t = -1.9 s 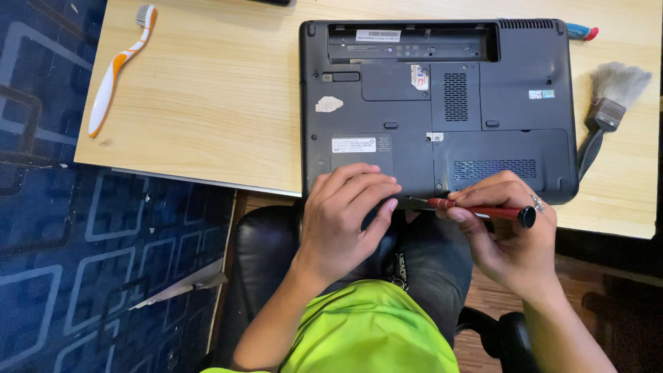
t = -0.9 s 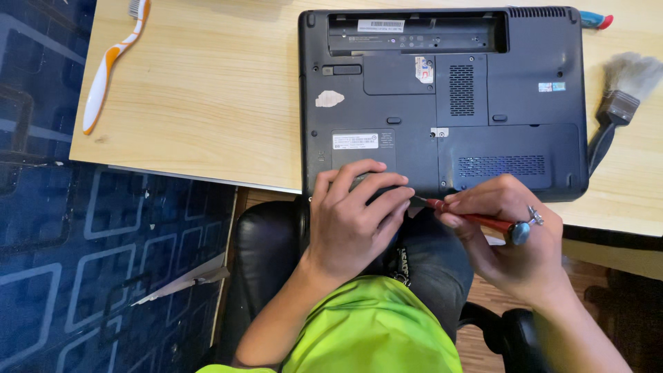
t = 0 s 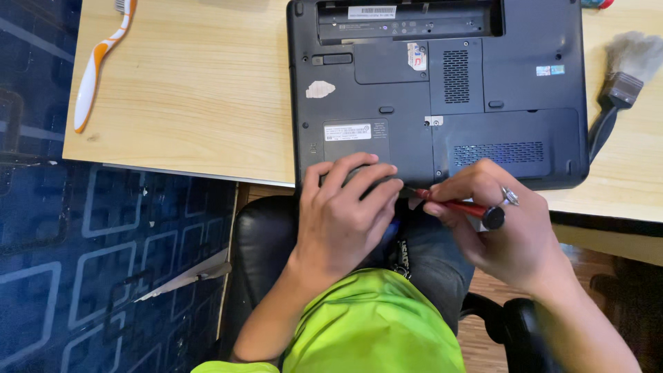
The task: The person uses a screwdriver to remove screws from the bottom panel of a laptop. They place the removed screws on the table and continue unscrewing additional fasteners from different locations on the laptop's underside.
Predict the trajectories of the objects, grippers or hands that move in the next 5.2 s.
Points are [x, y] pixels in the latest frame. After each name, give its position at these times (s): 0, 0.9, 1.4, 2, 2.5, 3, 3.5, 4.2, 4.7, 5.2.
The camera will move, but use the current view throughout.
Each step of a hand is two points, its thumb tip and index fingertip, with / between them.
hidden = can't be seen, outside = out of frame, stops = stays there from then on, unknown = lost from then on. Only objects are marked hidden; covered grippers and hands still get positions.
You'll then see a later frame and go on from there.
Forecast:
red precision screwdriver: [456, 204] hidden hidden hidden hidden hidden hidden hidden hidden [590, 109]
left hand: [394, 188]/[400, 187] [437, 211]/[481, 181] [412, 169]/[450, 144] [436, 191]/[478, 172] [434, 191]/[480, 173] [421, 184]/[469, 166] [416, 175]/[461, 157] [411, 186]/[461, 160] [401, 199]/[458, 178] outside
right hand: [432, 204]/[443, 199] [451, 176]/[452, 188] [427, 179]/[424, 175] [431, 185]/[449, 189] [436, 177]/[464, 200] [425, 177]/[438, 174] [430, 186]/[428, 188] [430, 176]/[430, 194] [434, 181]/[430, 201] [567, 101]/[574, 96]

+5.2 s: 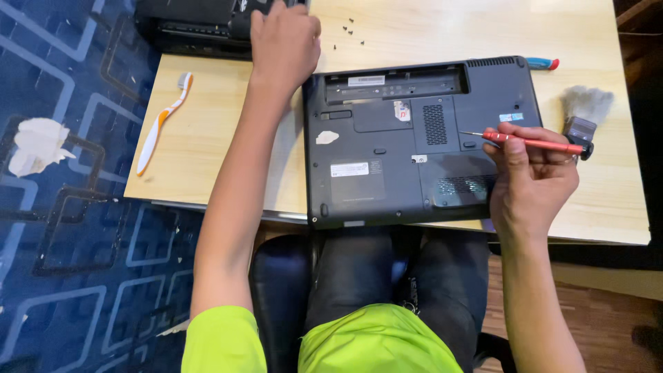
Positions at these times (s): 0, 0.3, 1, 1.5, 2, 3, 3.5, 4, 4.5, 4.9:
red precision screwdriver: [530, 143] [528, 141] [525, 156] [506, 202] [493, 249] [485, 154] [461, 143] [437, 144] hidden hidden
left hand: [308, 37]/[309, 37] [306, 44]/[310, 46] [390, 100]/[394, 88] [407, 198]/[390, 184] [410, 213]/[380, 203] [365, 173]/[354, 172] [368, 157]/[361, 160] [378, 158]/[384, 138] [421, 133]/[454, 115] [421, 130]/[459, 115]
right hand: [511, 138]/[518, 134] [509, 136]/[512, 132] [508, 150]/[512, 146] [490, 196]/[501, 194] [474, 244]/[484, 240] [462, 152]/[467, 153] [435, 147]/[442, 146] [420, 149]/[425, 147] [439, 145]/[461, 160] [437, 140]/[444, 146]

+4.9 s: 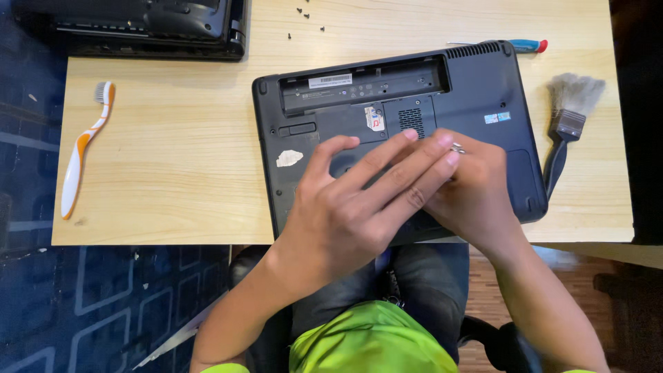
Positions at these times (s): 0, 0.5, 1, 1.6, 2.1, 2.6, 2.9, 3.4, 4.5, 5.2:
left hand: [404, 177]/[449, 156] [386, 173]/[434, 151] [402, 178]/[445, 158] [399, 173]/[445, 151] [410, 185]/[451, 156] [400, 180]/[449, 158] [414, 182]/[463, 156] [402, 172]/[441, 145] [264, 15]/[276, 15] [285, 37]/[288, 38]
right hand: [419, 164]/[429, 173] [404, 164]/[440, 186] [419, 168]/[418, 174] [417, 167]/[447, 186] [422, 167]/[446, 193] [421, 174]/[449, 198] [399, 164]/[411, 162] [411, 165]/[423, 187] [471, 136]/[478, 131] [480, 135]/[483, 131]

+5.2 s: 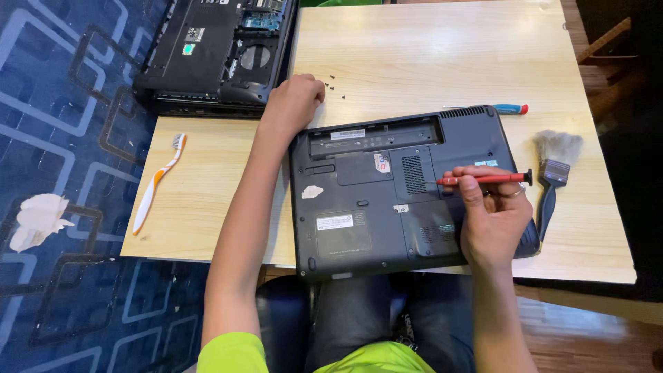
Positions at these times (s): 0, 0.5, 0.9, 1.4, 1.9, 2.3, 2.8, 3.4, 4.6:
red precision screwdriver: [483, 179] [477, 232] [478, 266] [470, 268] [442, 268] [410, 224] [315, 144] [310, 148] hidden
small black screw: hidden hidden [402, 250] [392, 252] [367, 256] hidden hidden hidden hidden
left hand: [315, 104]/[317, 104] [387, 216]/[390, 211] [394, 249]/[398, 246] [383, 250]/[387, 246] [360, 248]/[367, 251] [333, 235]/[335, 222] [266, 189]/[269, 180] [274, 193]/[276, 177] [252, 168]/[267, 133]
right hand: [466, 175]/[469, 172] [464, 229]/[467, 222] [464, 265]/[468, 259] [448, 266]/[451, 260] [421, 266]/[428, 259] [392, 225]/[396, 217] [301, 152]/[301, 146] [297, 157]/[298, 153] [283, 170]/[289, 160]

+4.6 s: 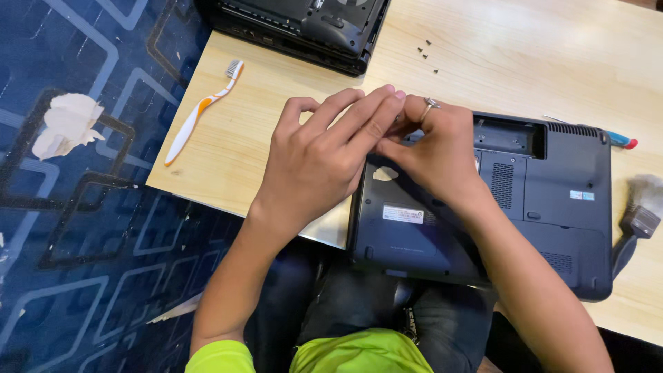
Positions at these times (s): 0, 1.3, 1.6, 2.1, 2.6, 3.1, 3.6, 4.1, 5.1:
red precision screwdriver: hidden [384, 127] [384, 126] [384, 124] [385, 123] [396, 114] [409, 105] [417, 191] [391, 238]
left hand: [354, 131]/[397, 93] [372, 123]/[406, 90] [378, 127]/[414, 93] [379, 128]/[416, 86] [369, 129]/[403, 87] [367, 140]/[399, 93] [355, 138]/[377, 86] [326, 185]/[345, 168] [323, 227]/[344, 212]
right hand: [373, 138]/[386, 130] [380, 139]/[388, 138] [385, 139]/[394, 130] [387, 136]/[384, 128] [376, 140]/[388, 131] [375, 141]/[387, 133] [385, 126]/[399, 122] [388, 215]/[391, 196] [368, 259]/[371, 245]

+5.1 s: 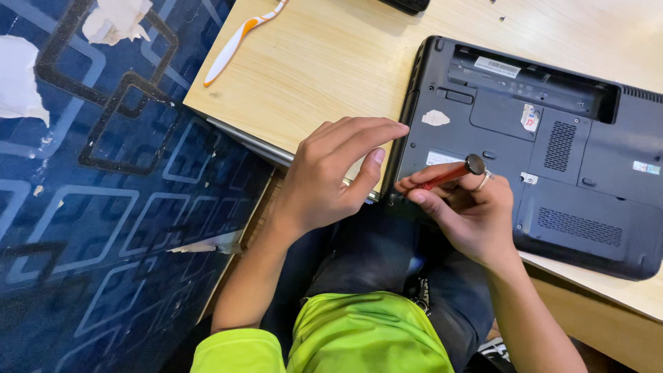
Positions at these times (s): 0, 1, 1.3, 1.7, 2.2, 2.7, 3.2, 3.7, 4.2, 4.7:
red precision screwdriver: [439, 179] [429, 187] hidden hidden hidden hidden hidden hidden hidden [412, 193]
left hand: [379, 148]/[404, 133] [410, 174]/[456, 151] [419, 186]/[450, 170] [401, 177]/[434, 152] [401, 172]/[435, 154] [407, 182]/[447, 164] [410, 185]/[445, 165] [409, 183]/[444, 164] [406, 188]/[442, 163] [405, 184]/[432, 155]
right hand: [411, 198]/[415, 184] [408, 201]/[417, 199] [413, 203]/[424, 207] [399, 200]/[405, 198] [404, 189]/[421, 189] [406, 195]/[428, 202] [406, 197]/[435, 200] [410, 193]/[436, 201] [398, 190]/[425, 197] [406, 195]/[424, 207]

